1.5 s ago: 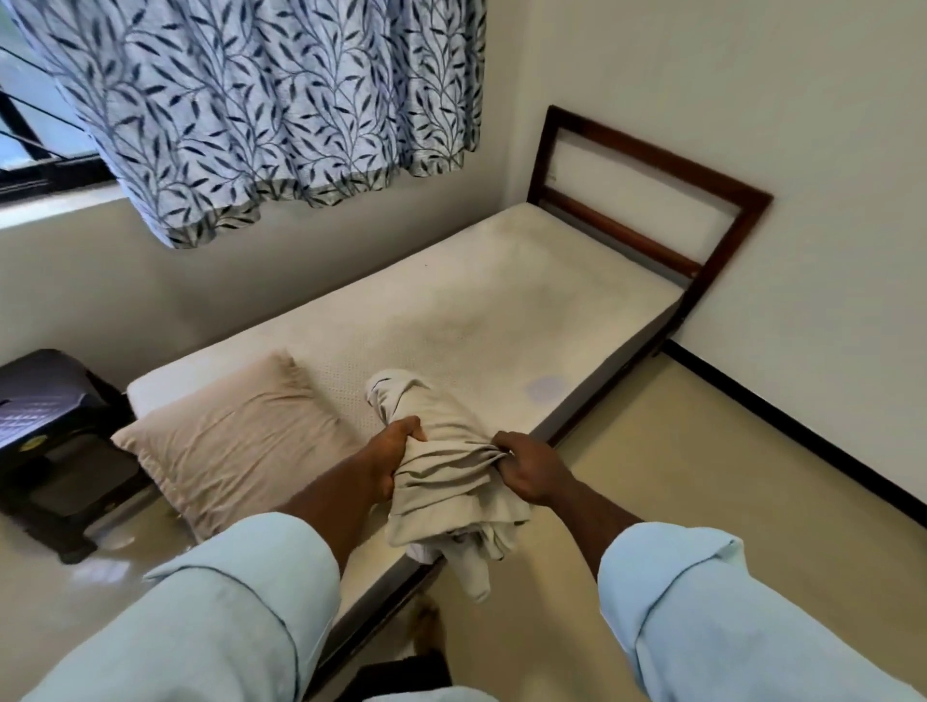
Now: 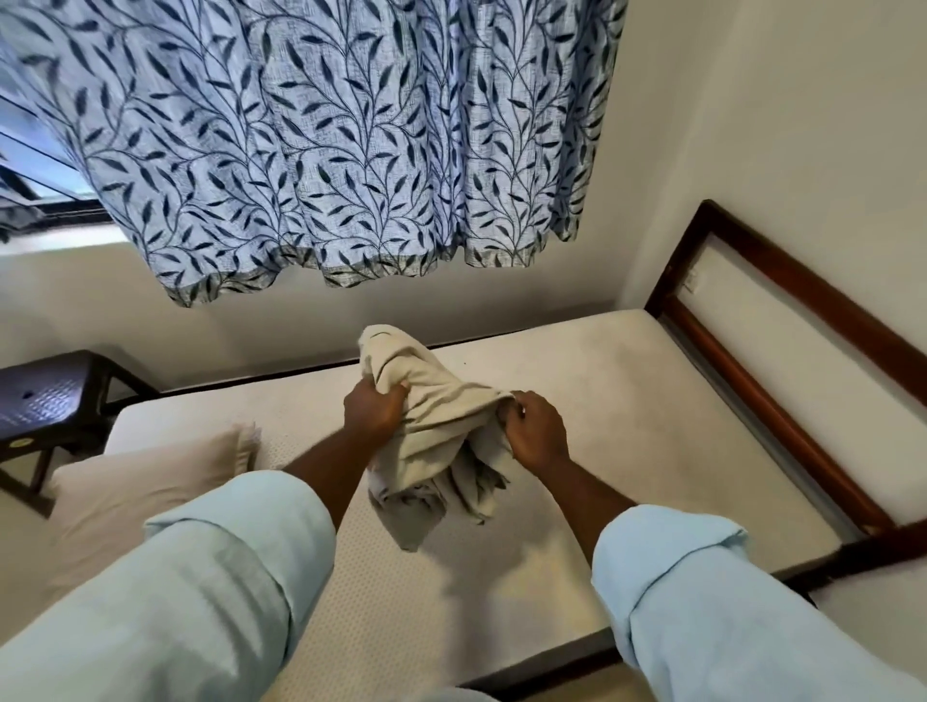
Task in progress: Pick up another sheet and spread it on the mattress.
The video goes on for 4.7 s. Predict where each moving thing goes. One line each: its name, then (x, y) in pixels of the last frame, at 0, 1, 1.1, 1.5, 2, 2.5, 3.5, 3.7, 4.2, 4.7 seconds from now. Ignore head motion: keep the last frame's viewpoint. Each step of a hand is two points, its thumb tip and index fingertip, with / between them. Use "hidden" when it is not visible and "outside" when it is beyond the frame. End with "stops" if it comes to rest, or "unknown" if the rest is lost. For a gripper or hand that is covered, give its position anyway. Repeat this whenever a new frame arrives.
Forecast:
beige bed sheet: (432, 434) (441, 460) (446, 458) (425, 459) (412, 427) (442, 395) (430, 416) (423, 398) (429, 432) (409, 429)
left hand: (403, 383)/(384, 384) (431, 379)/(433, 385) (426, 372)/(431, 372) (411, 353)/(429, 367) (356, 303)/(369, 313) (396, 251)/(379, 237) (251, 277)/(277, 294) (250, 273)/(268, 288) (377, 286)/(390, 291) (309, 295)/(317, 279)
right hand: (512, 404)/(506, 403) (444, 354)/(468, 373) (443, 363)/(461, 381) (437, 422)/(440, 406) (432, 315)/(438, 328) (395, 209)/(400, 227) (482, 342)/(485, 328) (480, 274)/(477, 260) (429, 314)/(415, 297) (494, 357)/(500, 345)

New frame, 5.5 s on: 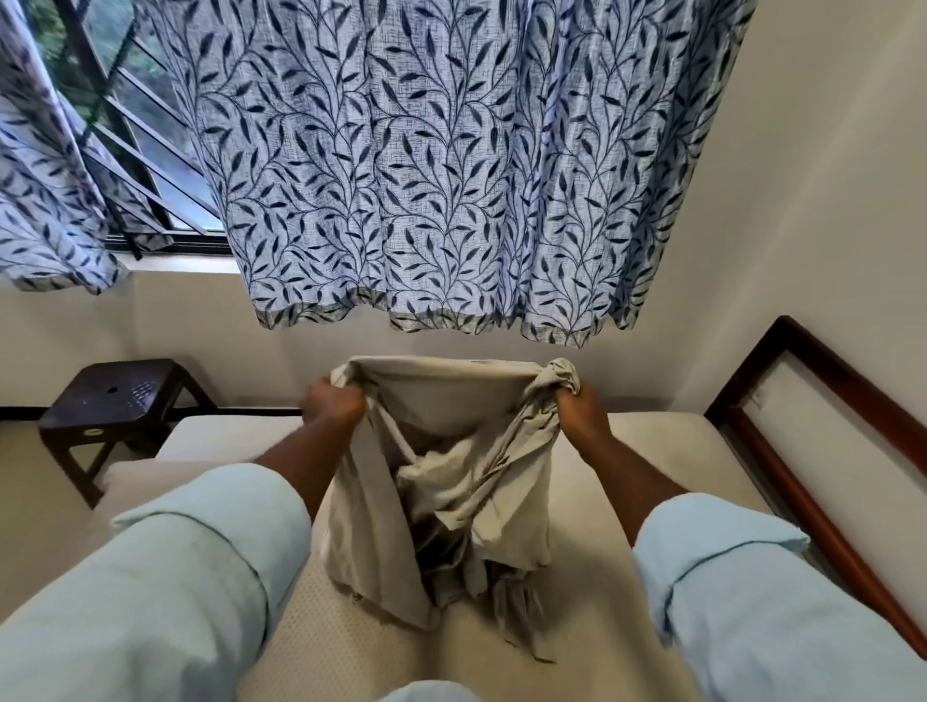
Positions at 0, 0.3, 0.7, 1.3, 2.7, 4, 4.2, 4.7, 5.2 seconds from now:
beige bed sheet: (446, 485) (445, 497) (445, 540) (445, 542) (457, 507) (475, 461) (495, 450) (544, 468) (588, 498)
left hand: (355, 384)/(346, 383) (406, 385)/(408, 381) (453, 452)/(467, 428) (442, 419)/(437, 417) (389, 387)/(394, 365) (370, 332)/(376, 316) (379, 295)/(388, 283) (441, 313)/(444, 298) (556, 359)/(539, 352)
right hand: (559, 389)/(546, 385) (508, 438)/(519, 398) (492, 456)/(490, 460) (499, 442)/(488, 439) (557, 412)/(550, 400) (622, 358)/(641, 294) (649, 334)/(680, 265) (729, 359)/(784, 293) (774, 423)/(788, 375)

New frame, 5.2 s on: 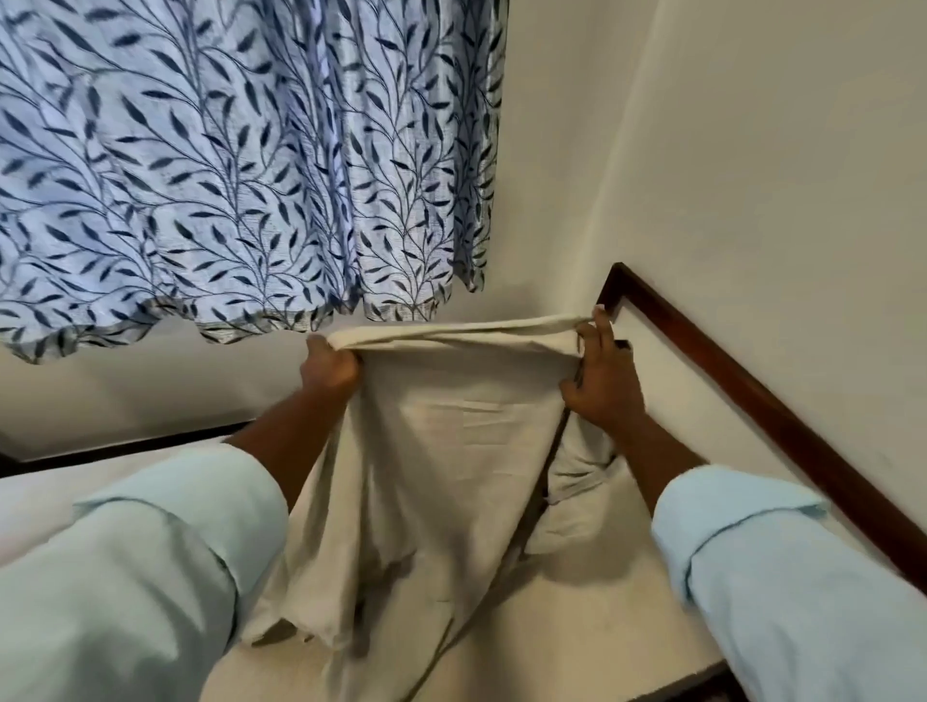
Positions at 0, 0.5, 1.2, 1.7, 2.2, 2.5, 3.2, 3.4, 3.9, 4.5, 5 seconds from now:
beige bed sheet: (435, 485) (467, 483) (431, 486) (431, 486) (426, 483) (432, 479) (438, 470) (436, 464) (430, 473) (417, 478) (405, 480)
left hand: (343, 356)/(328, 350) (462, 400)/(425, 382) (466, 582)/(452, 574) (430, 588)/(430, 583) (430, 592)/(433, 588) (411, 560)/(411, 566) (409, 516)/(407, 522) (375, 483)/(367, 485) (366, 459)/(368, 452) (306, 407)/(317, 413) (298, 411)/(307, 426)
right hand: (569, 385)/(580, 333) (550, 398)/(562, 364) (499, 562)/(500, 552) (488, 589)/(494, 579) (460, 571)/(464, 577) (457, 541)/(448, 543) (436, 501)/(430, 504) (444, 479)/(449, 491) (464, 412)/(453, 421) (467, 441)/(461, 447) (426, 501)/(459, 490)

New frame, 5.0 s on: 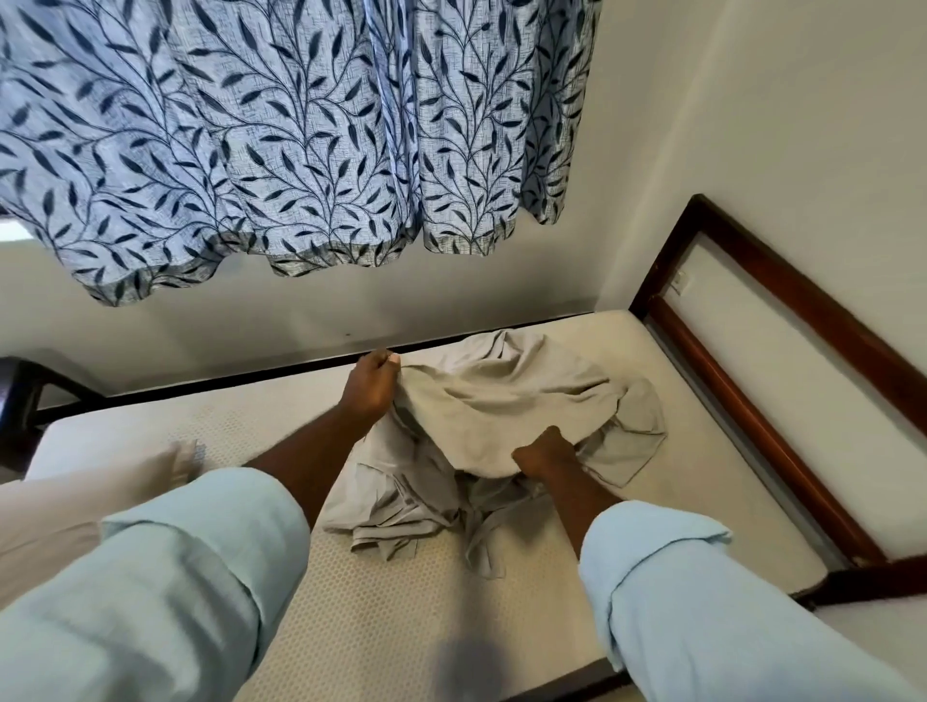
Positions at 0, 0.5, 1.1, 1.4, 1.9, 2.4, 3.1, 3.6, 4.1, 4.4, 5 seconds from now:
beige bed sheet: (485, 427) (472, 443) (448, 439) (431, 446) (441, 475) (422, 464) (418, 476) (379, 476) (418, 484) (395, 494) (398, 486)
left hand: (394, 356)/(403, 372) (427, 423)/(397, 419) (330, 404)/(338, 395) (214, 419)/(211, 404) (400, 447)/(402, 428) (286, 420)/(303, 431) (338, 424)/(350, 424) (207, 465)/(198, 471) (394, 444)/(398, 444) (336, 426)/(339, 458) (374, 450)/(351, 411)
right hand: (515, 450)/(546, 439) (449, 444)/(454, 404) (422, 454)/(446, 460) (504, 480)/(505, 452) (392, 443)/(387, 442) (442, 460)/(460, 480) (398, 466)/(411, 434) (497, 430)/(498, 418) (397, 445)/(400, 441) (475, 499)/(484, 496) (421, 373)/(422, 391)

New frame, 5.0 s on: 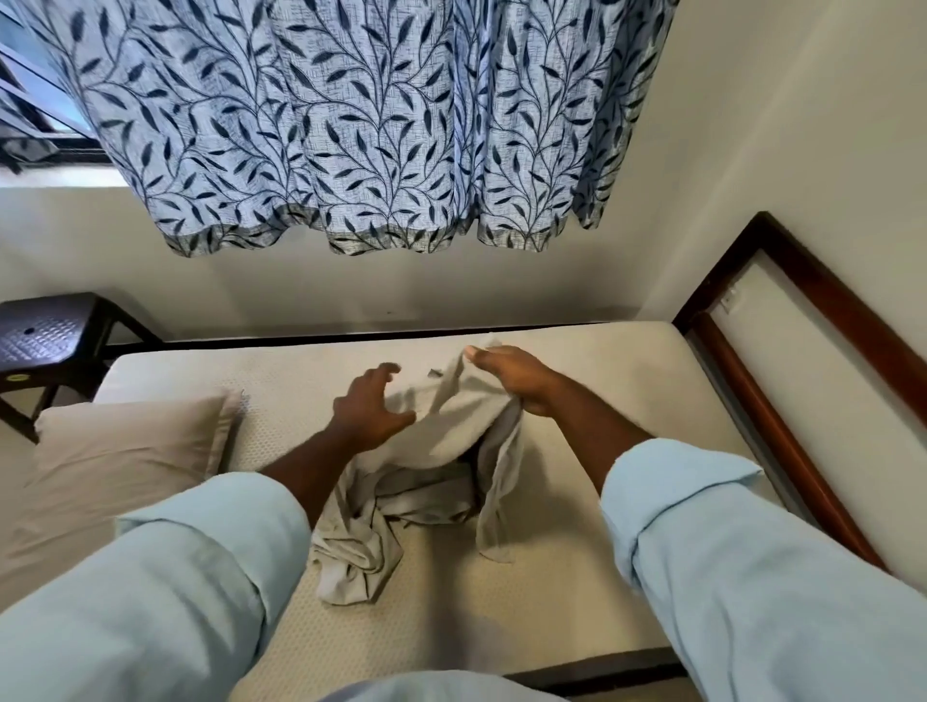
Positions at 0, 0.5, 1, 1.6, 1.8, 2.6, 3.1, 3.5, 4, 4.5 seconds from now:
beige bed sheet: (427, 456) (421, 444) (429, 447) (457, 426) (450, 425) (431, 421) (428, 414) (458, 380) (494, 447) (657, 354)
left hand: (414, 415)/(396, 377) (358, 319)/(369, 338) (255, 361)/(258, 374) (492, 351)/(470, 327) (465, 340)/(465, 344) (412, 263)/(427, 274) (360, 263)/(380, 267) (402, 234)/(409, 251) (511, 364)/(508, 367) (685, 334)/(662, 324)
right hand: (468, 348)/(466, 366) (516, 445)/(526, 424) (581, 388)/(590, 390) (500, 278)/(482, 303) (514, 322)/(503, 307) (469, 422)/(491, 389) (548, 347)/(539, 341) (658, 206)/(657, 184) (642, 371)/(621, 372) (790, 211)/(773, 208)

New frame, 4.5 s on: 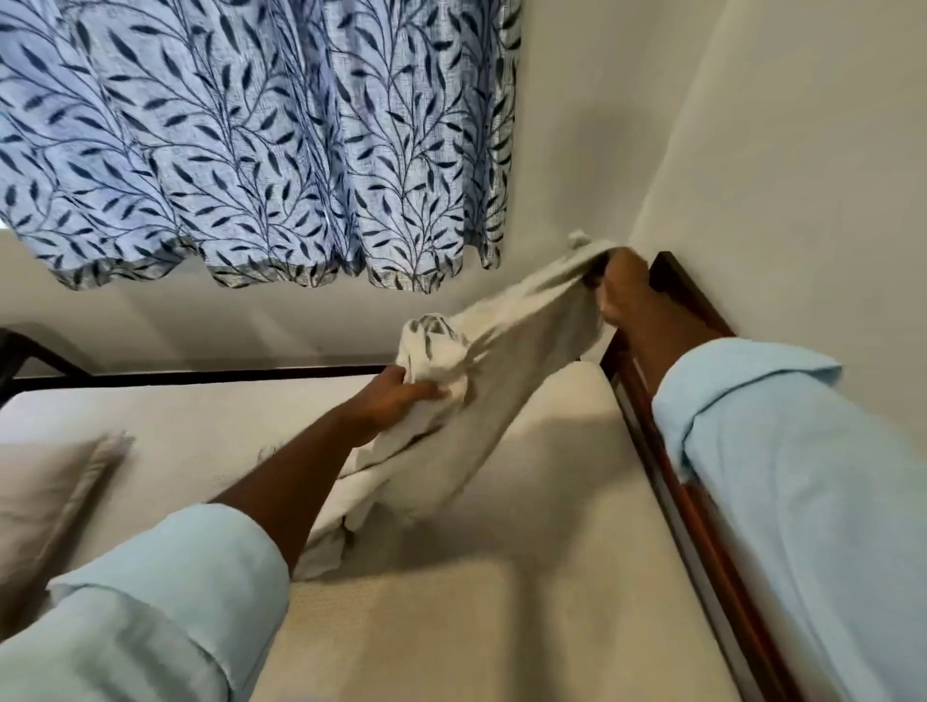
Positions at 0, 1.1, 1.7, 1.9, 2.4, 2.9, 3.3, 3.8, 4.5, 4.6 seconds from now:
beige bed sheet: (442, 412) (463, 471) (497, 539) (500, 591) (501, 590) (522, 602) (471, 632) (430, 636) (402, 542) (402, 542)
left hand: (444, 395)/(439, 381) (633, 543)/(626, 526) (617, 649)/(609, 634) outside outside outside outside outside (548, 596)/(536, 605) (551, 578)/(536, 586)
right hand: (599, 258)/(581, 254) (649, 483)/(637, 486) (746, 522)/(733, 536) (711, 638)/(700, 658) outside outside outside outside (637, 591)/(638, 594) (632, 573)/(632, 576)

